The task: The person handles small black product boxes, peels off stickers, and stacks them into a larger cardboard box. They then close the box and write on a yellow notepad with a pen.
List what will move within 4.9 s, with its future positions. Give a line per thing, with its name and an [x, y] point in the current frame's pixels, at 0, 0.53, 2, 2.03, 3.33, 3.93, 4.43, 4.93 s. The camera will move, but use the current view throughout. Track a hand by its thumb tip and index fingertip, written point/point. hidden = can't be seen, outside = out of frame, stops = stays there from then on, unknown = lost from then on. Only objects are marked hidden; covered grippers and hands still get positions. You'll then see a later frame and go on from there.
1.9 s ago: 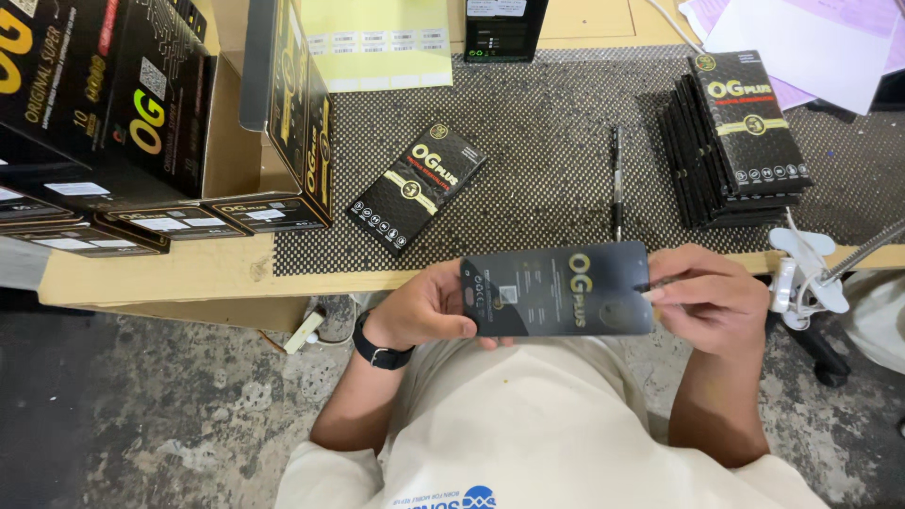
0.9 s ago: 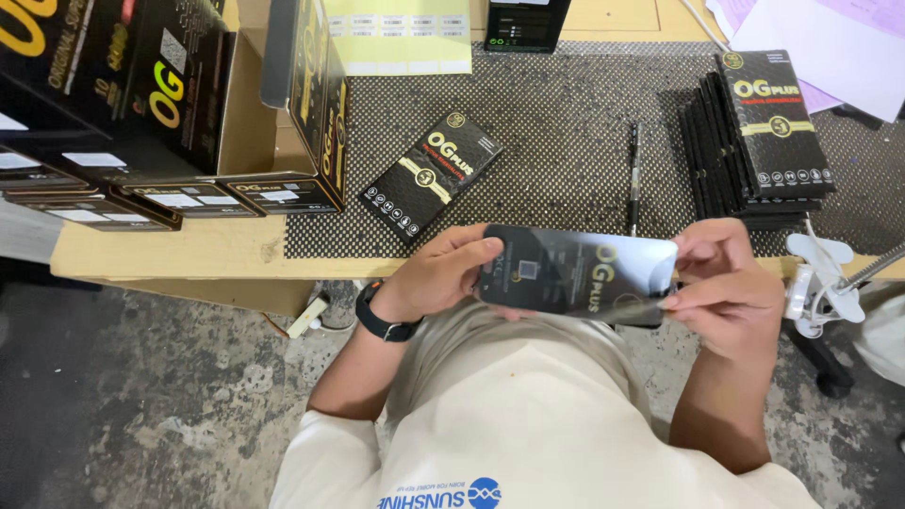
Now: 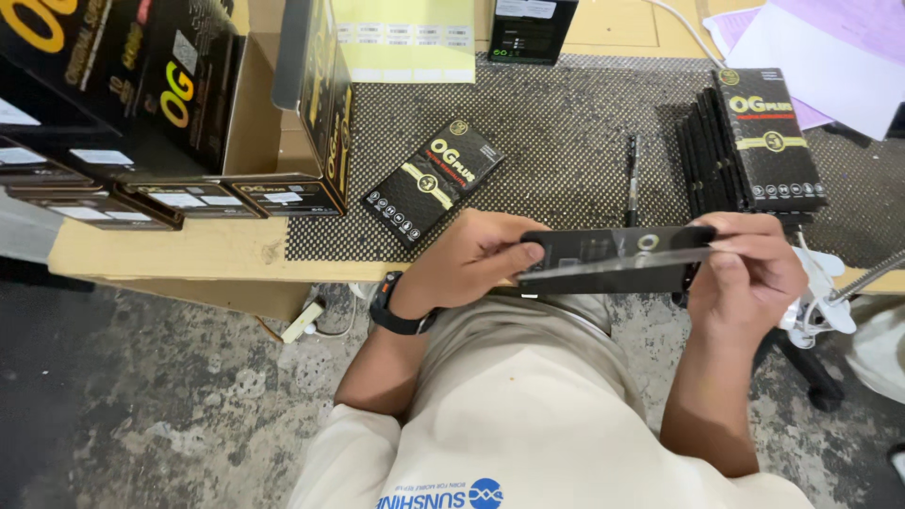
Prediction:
OG Plus glass screen protector with yellow back: [614, 259] [599, 271] [588, 196] [584, 191] [589, 204] [593, 214] [577, 240] [593, 235]
left hand: [542, 257]/[562, 251] [535, 267]/[557, 264] [549, 266]/[546, 241] [549, 265]/[544, 238] [573, 284]/[560, 241] [570, 288]/[558, 247] [553, 218]/[556, 170] [571, 190]/[586, 157]
right hand: [724, 259]/[728, 256] [722, 241]/[726, 241] [676, 211]/[680, 158] [669, 218]/[668, 167] [599, 241]/[599, 215] [603, 259]/[601, 229] [586, 277]/[583, 253] [603, 271]/[600, 247]

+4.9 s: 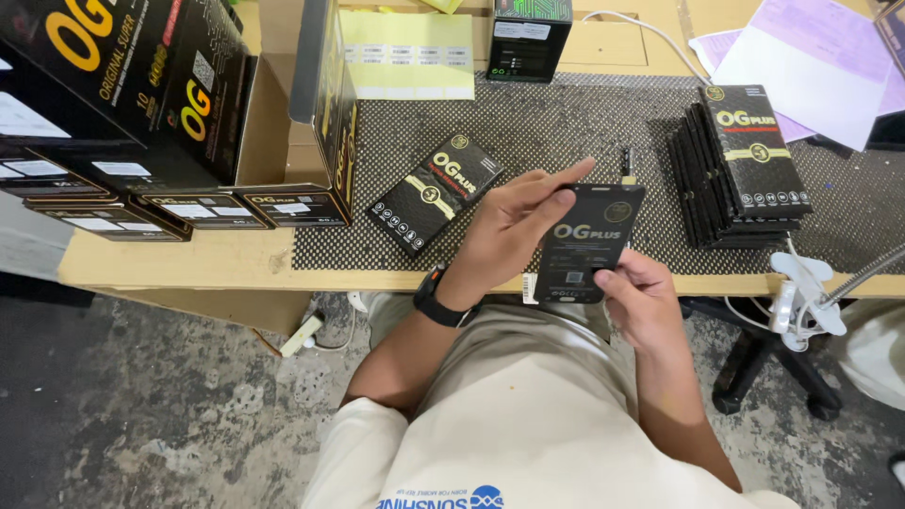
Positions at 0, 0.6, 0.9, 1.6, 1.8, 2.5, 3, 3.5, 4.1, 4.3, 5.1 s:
OG Plus glass screen protector with yellow back: [588, 243] [581, 248] [626, 234] [618, 188] [568, 207] [551, 242] [547, 244] [507, 226] [484, 216] [487, 213] [497, 218]
small white barcode sticker: [529, 288] [529, 288] [529, 288] [529, 288] [529, 288] [529, 288] [529, 288] [529, 288] [530, 288] [537, 279] [500, 232]
left hand: [567, 200]/[580, 169] [620, 224]/[618, 191] [621, 170]/[641, 133] [616, 249]/[617, 181] [552, 247]/[566, 198] [538, 279]/[553, 221] [523, 275]/[533, 230] [461, 238]/[492, 202] [468, 261]/[480, 203] [471, 260]/[481, 198] [470, 266]/[468, 213]
right hand: [599, 279]/[595, 255] [599, 288]/[596, 270] [618, 277]/[615, 250] [605, 260]/[601, 225] [557, 284]/[565, 244] [599, 244]/[599, 220] [583, 234]/[587, 221] [529, 279]/[528, 270] [566, 346]/[544, 307] [567, 325]/[544, 297] [494, 240]/[509, 236]

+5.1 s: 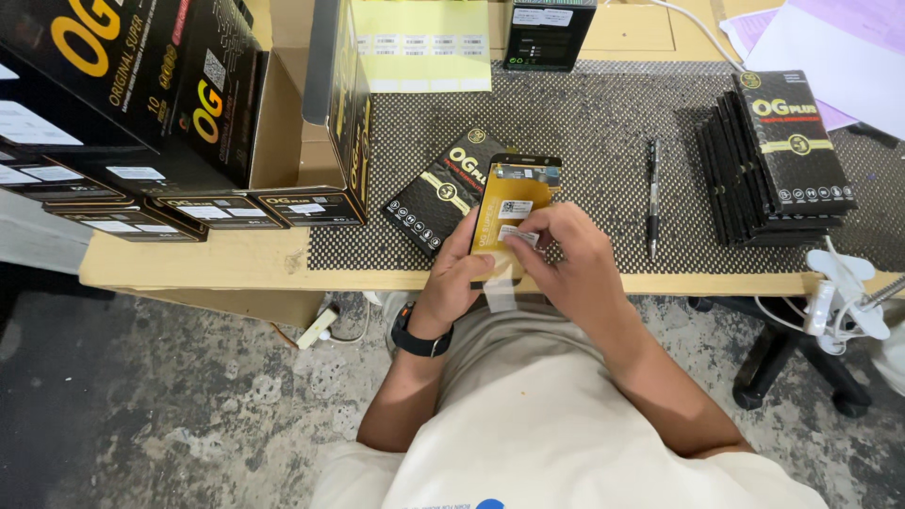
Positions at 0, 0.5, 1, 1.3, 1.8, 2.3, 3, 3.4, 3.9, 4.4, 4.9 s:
OG Plus glass screen protector with yellow back: [513, 219] [510, 225] [494, 225] [493, 221] [590, 223] [629, 246] [666, 240] [664, 234] [644, 241] [677, 248] [666, 262]
black OG Plus sleeve: [444, 191] [444, 191] [444, 191] [444, 191] [444, 191] [444, 191] [495, 215] [518, 242] [556, 236] [611, 239] [633, 238]
left hand: [485, 267]/[483, 213] [488, 271]/[478, 217] [453, 236]/[494, 210] [480, 244]/[472, 208] [573, 279]/[591, 224] [604, 312]/[631, 239] [500, 260]/[522, 179] [517, 285]/[556, 206] [565, 280]/[589, 189] [632, 281]/[642, 200] [625, 275]/[604, 222]
right hand: [511, 244]/[527, 239] [542, 240]/[587, 231] [571, 248]/[583, 234] [548, 293]/[541, 249] [606, 270]/[619, 207] [674, 265]/[669, 231] [729, 268]/[732, 243] [723, 255]/[730, 239] [669, 274]/[682, 247] [668, 281]/[675, 249] [682, 287]/[691, 266]

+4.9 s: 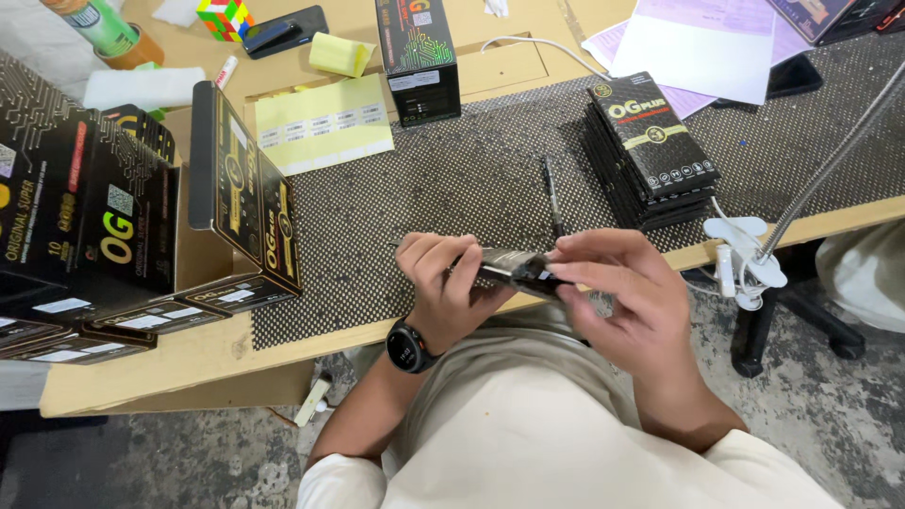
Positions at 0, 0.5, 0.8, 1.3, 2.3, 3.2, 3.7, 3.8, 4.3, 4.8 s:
OG Plus glass screen protector with yellow back: [544, 276] [518, 309] [499, 332] hidden hidden hidden hidden hidden hidden hidden
black OG Plus sleeve: [495, 266] [470, 287] [467, 287] [472, 283] [523, 248] [656, 134] [655, 130] [658, 132] [659, 127] [595, 131]
stack of black OG Plus packs: [649, 150] [649, 150] [649, 150] [649, 150] [649, 150] [649, 150] [649, 150] [649, 150] [651, 135] [577, 122]
left hand: [524, 293]/[481, 254] [478, 307]/[464, 291] [518, 263]/[449, 276] [464, 303]/[450, 279] [574, 276]/[470, 195] [654, 181]/[631, 139] [658, 178]/[601, 166] [658, 177]/[601, 164] [671, 180]/[606, 158] [560, 214]/[517, 144]
right hand: [564, 294]/[560, 275] [530, 344]/[528, 322] [537, 354]/[517, 335] [540, 329]/[533, 306] [561, 289]/[584, 209] [690, 186]/[720, 137] [688, 166]/[692, 137] [691, 163]/[685, 144] [686, 162]/[675, 151] [599, 195]/[602, 152]

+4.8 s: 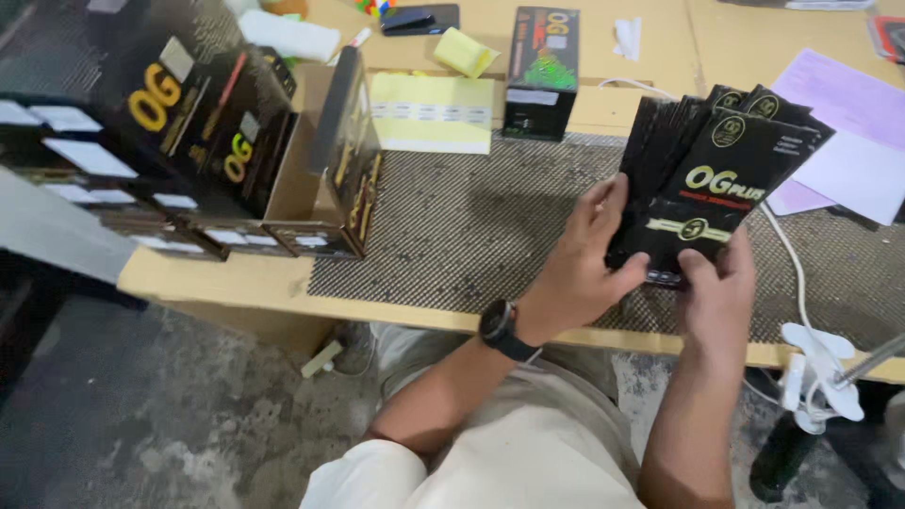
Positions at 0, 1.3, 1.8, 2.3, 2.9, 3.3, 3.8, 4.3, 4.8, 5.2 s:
black OG Plus sleeve: [714, 198] [530, 269] [531, 274] [528, 279] [526, 278] [530, 274] [552, 265] [574, 253] [693, 334] [777, 407]
stack of black OG Plus packs: [700, 184] [522, 222] [515, 224] [516, 226] [519, 227] [517, 226] [531, 228] [553, 220] [661, 288] [736, 350]
black and gold OG Plus cardboard box: [322, 177] [322, 177] [322, 177] [322, 177] [322, 177] [322, 177] [322, 177] [337, 171] [423, 199] [520, 213]
left hand: [644, 266]/[625, 186] [533, 289]/[471, 209] [531, 289]/[472, 211] [531, 292]/[471, 212] [530, 293]/[471, 213] [504, 285]/[465, 217] [428, 289]/[411, 245] [298, 246]/[279, 229] [451, 218]/[451, 207] [622, 277]/[618, 241]
right hand: [685, 261]/[704, 220] [531, 283]/[547, 239] [558, 305]/[573, 246] [584, 309]/[579, 260] [631, 254]/[615, 211] [540, 296]/[565, 206] [529, 297]/[538, 250] [544, 279]/[559, 254] [708, 341]/[697, 279] [823, 418]/[789, 359]

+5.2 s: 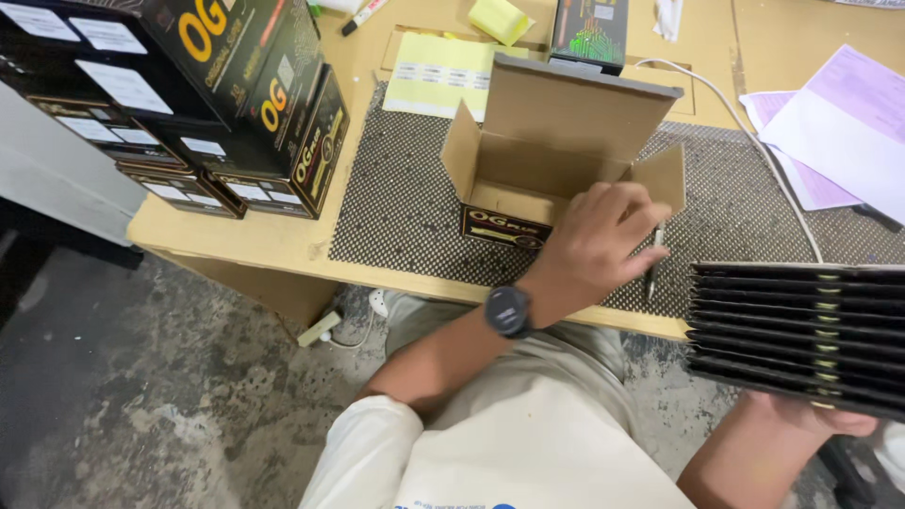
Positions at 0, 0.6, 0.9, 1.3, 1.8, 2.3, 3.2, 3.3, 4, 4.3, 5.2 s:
black OG Plus sleeve: [820, 396] [631, 178] [620, 207] [666, 246] [535, 207] [474, 213] [503, 225] [502, 224] [500, 224] [499, 216] [496, 223]
stack of black OG Plus packs: [813, 336] [649, 114] [627, 155] [671, 202] [554, 169] [482, 188] [506, 195] [506, 195] [502, 195] stops
black and gold OG Plus cardboard box: [554, 191] [550, 192] [584, 194] [633, 199] [570, 197] [508, 194] [504, 194] stops
left hand: [663, 261]/[665, 223] [477, 168]/[477, 130] [535, 165]/[519, 123] [663, 200]/[657, 145] [503, 175]/[512, 147] [424, 185]/[429, 160] [499, 249]/[421, 191] [497, 248]/[413, 189] [487, 255]/[416, 188] [487, 249]/[420, 183] [462, 258]/[427, 203]
right hand: [865, 409]/[839, 350] [592, 208]/[623, 145] [607, 244]/[647, 143] [625, 280]/[650, 192] [538, 242]/[578, 152] [484, 208]/[499, 172] [557, 266]/[569, 274] [558, 265]/[569, 271] [535, 273]/[551, 214] [540, 272]/[557, 212] [553, 271]/[581, 272]

